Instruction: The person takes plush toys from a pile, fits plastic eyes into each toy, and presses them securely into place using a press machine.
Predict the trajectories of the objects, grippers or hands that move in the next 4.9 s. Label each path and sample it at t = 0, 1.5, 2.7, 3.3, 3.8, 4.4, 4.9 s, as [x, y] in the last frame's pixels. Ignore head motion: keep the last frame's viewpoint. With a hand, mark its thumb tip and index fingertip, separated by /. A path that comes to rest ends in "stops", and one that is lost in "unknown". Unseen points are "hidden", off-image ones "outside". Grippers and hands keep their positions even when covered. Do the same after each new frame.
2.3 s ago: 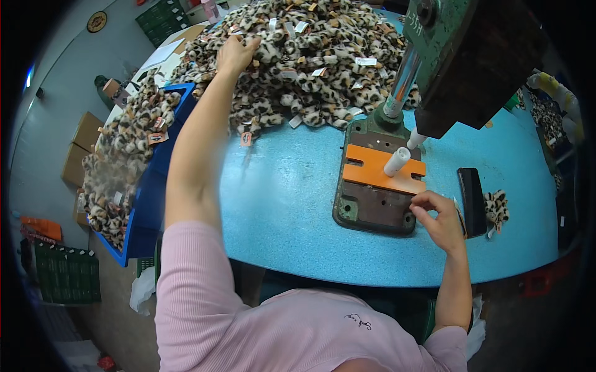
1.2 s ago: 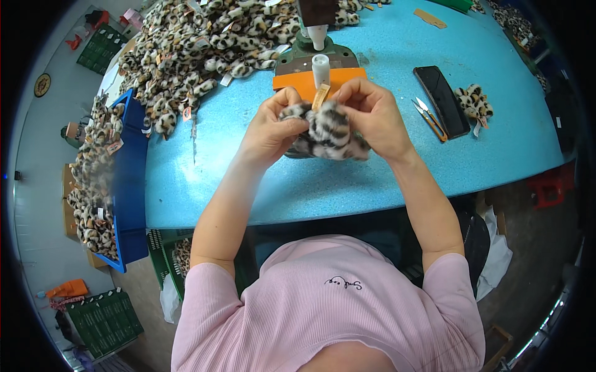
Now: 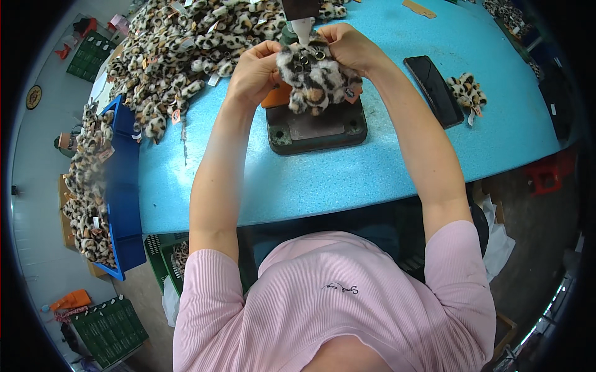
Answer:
leopard-print plush toy: [315, 78] [315, 86] [315, 83] [316, 82] [306, 84] [305, 84] [320, 128]
left hand: [287, 53]/[281, 52] [312, 64]/[305, 47] [324, 72]/[310, 55] [324, 72]/[311, 55] [308, 74]/[294, 56] [276, 58]/[288, 60] [304, 111]/[291, 109]
right hand: [311, 51]/[314, 51] [314, 39]/[315, 49] [318, 43]/[314, 44] [313, 44]/[313, 48] [513, 193]/[479, 175] [303, 88]/[309, 94] [329, 100]/[325, 106]

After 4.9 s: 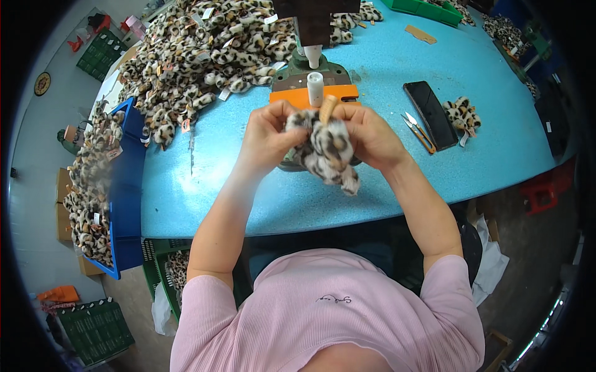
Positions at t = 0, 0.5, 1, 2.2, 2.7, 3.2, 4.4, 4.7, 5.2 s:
leopard-print plush toy: [323, 147] [315, 101] [317, 96] [316, 99] [324, 95] [330, 113] [332, 97] [330, 97] [314, 94]
left hand: [309, 130]/[297, 127] [285, 78]/[297, 69] [300, 78]/[292, 81] [304, 93]/[306, 94] [297, 87]/[301, 89] [309, 97]/[304, 90] [312, 105]/[297, 83] [310, 106]/[296, 84] [294, 106]/[279, 89]
right hand: [333, 121]/[329, 127] [323, 79]/[323, 75] [325, 76]/[316, 72] [364, 23]/[352, 17] [553, 168]/[523, 136] [333, 84]/[333, 78] [318, 67]/[321, 70] [316, 65]/[320, 69] [402, 10]/[392, 2]

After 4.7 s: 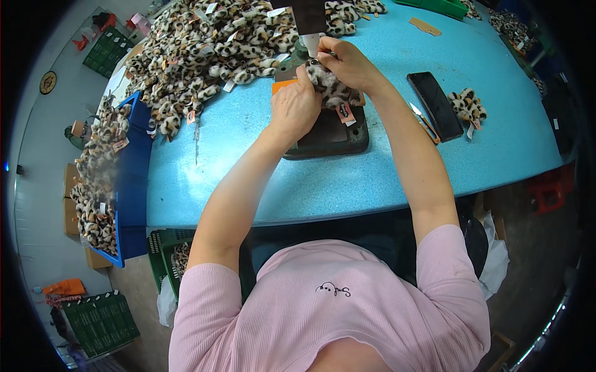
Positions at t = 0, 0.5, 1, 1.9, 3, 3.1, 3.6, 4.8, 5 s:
leopard-print plush toy: [333, 86] [317, 83] [336, 80] hidden hidden hidden hidden hidden hidden
leopard-print plush toy: hidden hidden hidden hidden [302, 121] [305, 131] [322, 140] [319, 95] [328, 93]
left hand: [313, 95]/[299, 73] [298, 95]/[283, 78] [333, 89]/[300, 65] [184, 36]/[184, 28] [302, 118]/[299, 101] [302, 110]/[302, 102] [308, 126]/[298, 117] [324, 79]/[315, 67] [332, 80]/[320, 68]
right hand: [319, 55]/[323, 58] outside [462, 52]/[447, 37] [371, 116]/[368, 112] [310, 116]/[312, 101] [325, 113]/[317, 110] [338, 115]/[337, 113] outside unknown

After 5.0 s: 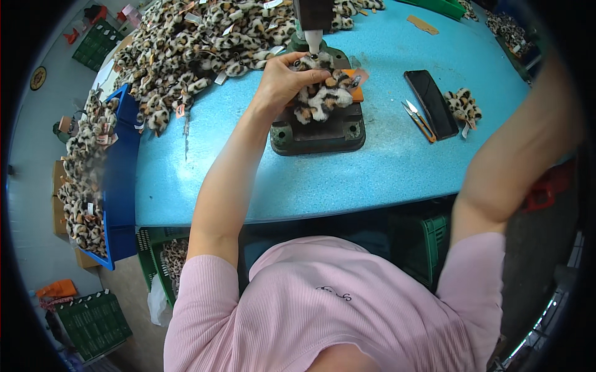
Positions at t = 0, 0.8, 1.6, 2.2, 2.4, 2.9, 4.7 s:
leopard-print plush toy: [323, 89] [326, 93] [311, 89] [315, 87] [312, 89] [312, 90] [318, 85]
left hand: [328, 76]/[315, 63] [303, 66]/[307, 64] [296, 73]/[292, 66] [303, 73]/[307, 69] [303, 74]/[304, 74] stops

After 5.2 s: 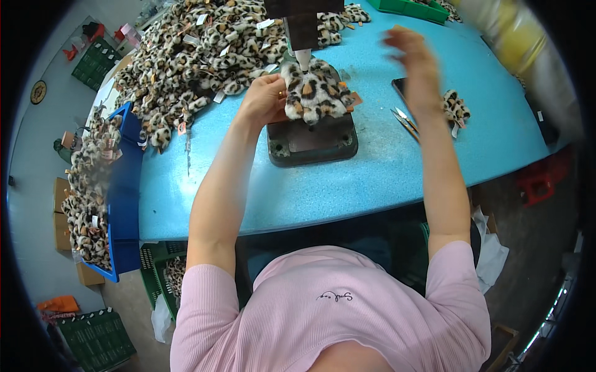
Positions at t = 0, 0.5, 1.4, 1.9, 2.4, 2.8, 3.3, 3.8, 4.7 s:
leopard-print plush toy: [315, 92] [321, 109] [321, 94] [320, 95] [324, 92] [323, 81] [312, 71] [325, 72] hidden
left hand: [291, 79]/[293, 80] [298, 91]/[293, 86] [296, 87]/[294, 80] [295, 87]/[293, 81] [298, 88]/[295, 82] [296, 76]/[291, 75] [287, 76]/[283, 76] [325, 96]/[293, 111] [233, 129]/[234, 123]
right hand: [409, 40]/[391, 31] [326, 79]/[329, 73] [301, 65]/[299, 70] [306, 66]/[309, 75] [503, 156]/[486, 107] [344, 74]/[345, 67] [317, 78]/[334, 61] [331, 72]/[333, 57] [245, 124]/[248, 119]

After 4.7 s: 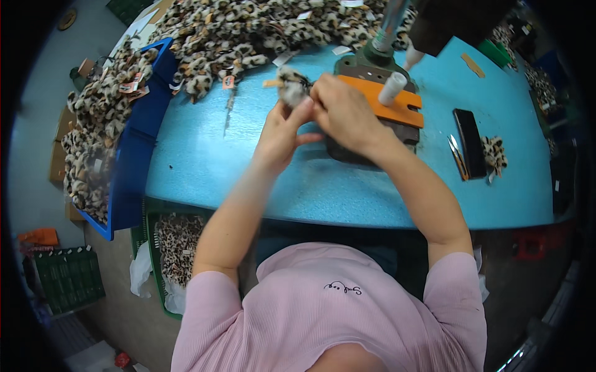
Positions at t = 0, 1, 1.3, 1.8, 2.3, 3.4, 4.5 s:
leopard-print plush toy: [294, 89] [393, 136] [390, 102] [383, 97] [388, 102] [385, 100] [395, 119]
left hand: [304, 102]/[300, 94] [388, 114]/[379, 103] [391, 74]/[378, 71] [380, 66]/[379, 66] [399, 96]/[394, 77] [391, 93]/[384, 76] [391, 95]/[378, 89]
right hand: [317, 101]/[321, 97] [413, 118]/[410, 119] [408, 84]/[407, 81] [399, 85]/[392, 79] [403, 74]/[402, 74] [539, 251]/[538, 221] [415, 101]/[413, 98]

